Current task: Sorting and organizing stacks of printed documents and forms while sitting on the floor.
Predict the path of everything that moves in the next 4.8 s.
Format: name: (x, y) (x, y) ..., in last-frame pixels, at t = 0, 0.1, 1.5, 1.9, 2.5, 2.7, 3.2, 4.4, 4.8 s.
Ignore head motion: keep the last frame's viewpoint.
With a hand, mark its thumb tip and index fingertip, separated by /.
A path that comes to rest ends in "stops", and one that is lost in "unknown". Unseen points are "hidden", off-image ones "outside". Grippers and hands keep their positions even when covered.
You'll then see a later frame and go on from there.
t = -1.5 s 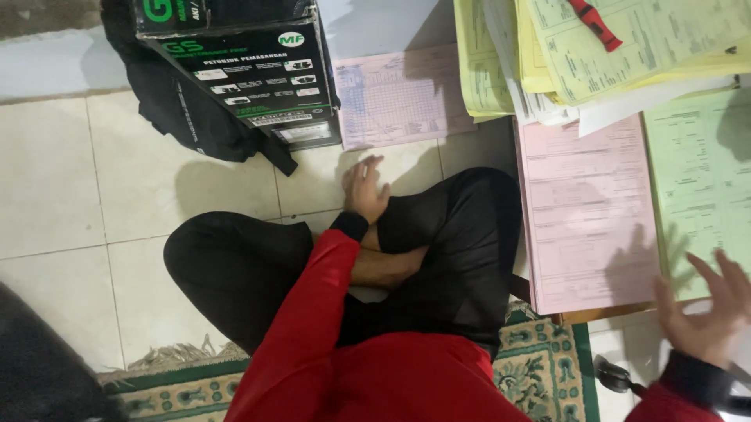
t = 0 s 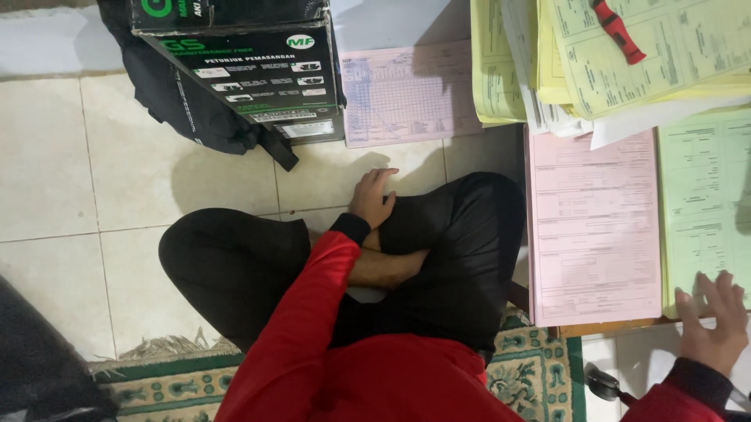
green printed form: (709, 211) (709, 211) (716, 201) (709, 213) (483, 216) (444, 201) (387, 160) (380, 154) (424, 118)
left hand: (392, 193)/(397, 172) (391, 193)/(397, 172) (393, 191)/(398, 171) (395, 190)/(401, 169) (454, 197)/(456, 179) (401, 192)/(397, 168) (376, 212)/(349, 188) (408, 202)/(376, 186) (386, 171)/(371, 154)
right hand: (678, 299)/(703, 278) (678, 298)/(701, 278) (731, 298)/(736, 303) (680, 295)/(692, 297) (467, 311)/(460, 320) (478, 295)/(459, 297) (441, 254)/(444, 243) (429, 169)/(430, 159) (469, 135)/(474, 129)

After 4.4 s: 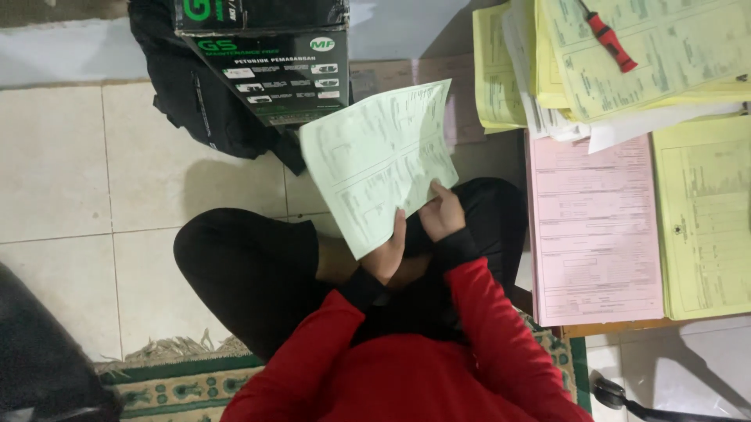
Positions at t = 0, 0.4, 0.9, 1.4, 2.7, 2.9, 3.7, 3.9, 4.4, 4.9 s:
green printed form: (381, 162) (423, 129) (417, 121) (418, 111) (416, 94) (416, 93) (415, 121) stops
left hand: (408, 206)/(378, 191) (387, 178)/(374, 162) (373, 170)/(365, 164) (371, 154)/(362, 153) (369, 158)/(365, 151) (368, 157)/(360, 152) (360, 165)/(362, 158) (371, 169)/(373, 159) (369, 173)/(376, 166) (370, 173)/(377, 164)
right hand: (429, 177)/(430, 168) (467, 146)/(472, 141) (450, 148)/(457, 158) (451, 147)/(455, 151) (469, 141)/(455, 137) (469, 141)/(452, 135) (464, 293)/(459, 275) (563, 310)/(584, 289) (565, 309)/(576, 289) (623, 321)/(610, 304)

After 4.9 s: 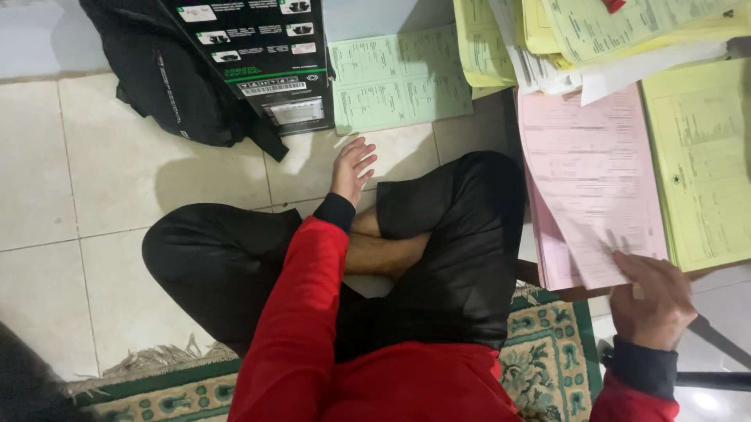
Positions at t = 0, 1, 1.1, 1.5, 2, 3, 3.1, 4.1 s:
pink printed form: (593, 188) (405, 153) (397, 147) (412, 141) (414, 99) (403, 79) stops
left hand: (358, 147)/(364, 139) (375, 195)/(359, 169) (380, 197)/(375, 191) (410, 181)/(395, 172) (387, 137)/(377, 140) (362, 127)/(362, 133) (367, 133)/(359, 133) (359, 124)/(354, 127)
right hand: (639, 272)/(623, 255) (466, 274)/(472, 272) (433, 284)/(437, 258) (416, 188)/(423, 177) (444, 132)/(442, 134) (461, 114)/(461, 119) (467, 106)/(463, 109) (475, 91)/(476, 101)

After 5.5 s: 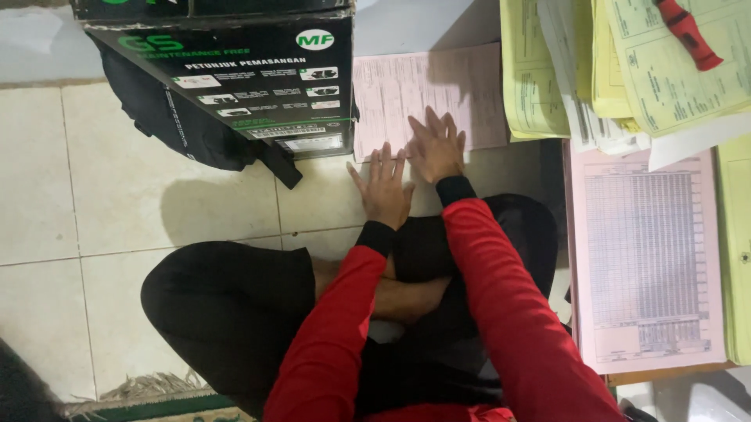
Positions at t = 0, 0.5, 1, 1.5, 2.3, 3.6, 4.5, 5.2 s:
left hand: (412, 186)/(402, 151) (409, 150)/(407, 132) (412, 126)/(408, 92) (423, 131)/(409, 93) (423, 139)/(407, 91) (423, 197)/(408, 146) (411, 187)/(404, 152) (415, 171)/(401, 136)
right hand: (411, 148)/(410, 118) (404, 136)/(425, 86) (414, 140)/(431, 85) (424, 128)/(434, 93) (409, 123)/(432, 78) (410, 145)/(439, 89) (413, 205)/(426, 188) (741, 365)/outside

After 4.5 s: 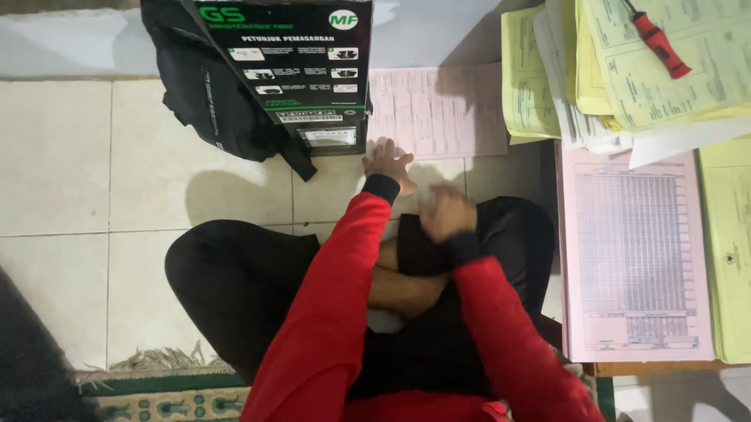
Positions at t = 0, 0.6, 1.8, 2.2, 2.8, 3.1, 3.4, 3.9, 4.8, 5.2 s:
yellow printed form: (728, 249) (728, 249) (740, 247) (745, 246) (473, 276) (404, 265) (414, 246) (449, 163) (436, 119) (435, 112)
left hand: (414, 187)/(410, 156) (418, 170)/(407, 138) (408, 230)/(406, 218) (419, 222)/(414, 206) (431, 266)/(435, 233) (363, 260)/(372, 226) (365, 261)/(362, 224) (386, 204)/(365, 164) (403, 208)/(403, 187) (399, 195)/(396, 172)
right hand: (415, 203)/(428, 189) (714, 350)/(739, 336) unknown

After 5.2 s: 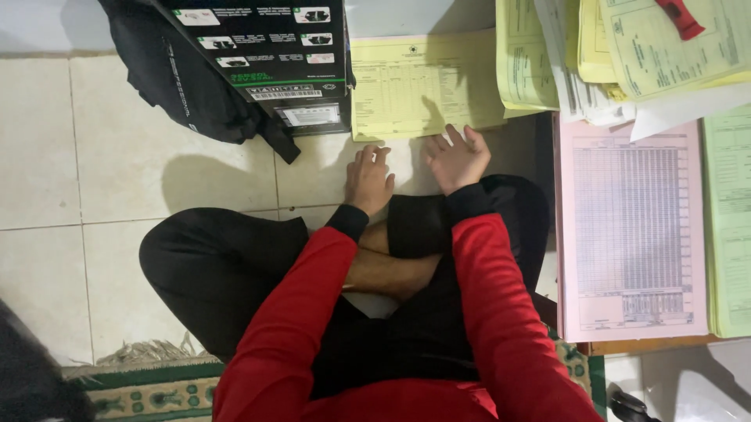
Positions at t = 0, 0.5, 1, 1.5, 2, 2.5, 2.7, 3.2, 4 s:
left hand: (390, 177)/(387, 152) (388, 180)/(384, 143) (388, 172)/(381, 138) (396, 173)/(382, 140) (401, 171)/(394, 137) (403, 173)/(395, 134) (405, 172)/(395, 134) (408, 174)/(394, 134) (429, 249)/(415, 214)
right hand: (466, 131)/(451, 127) (471, 127)/(457, 121) (461, 126)/(455, 118) (401, 156)/(409, 132) (405, 160)/(408, 132) (406, 159)/(405, 128) (418, 142)/(433, 117) (429, 140)/(438, 117) (428, 142)/(446, 118)

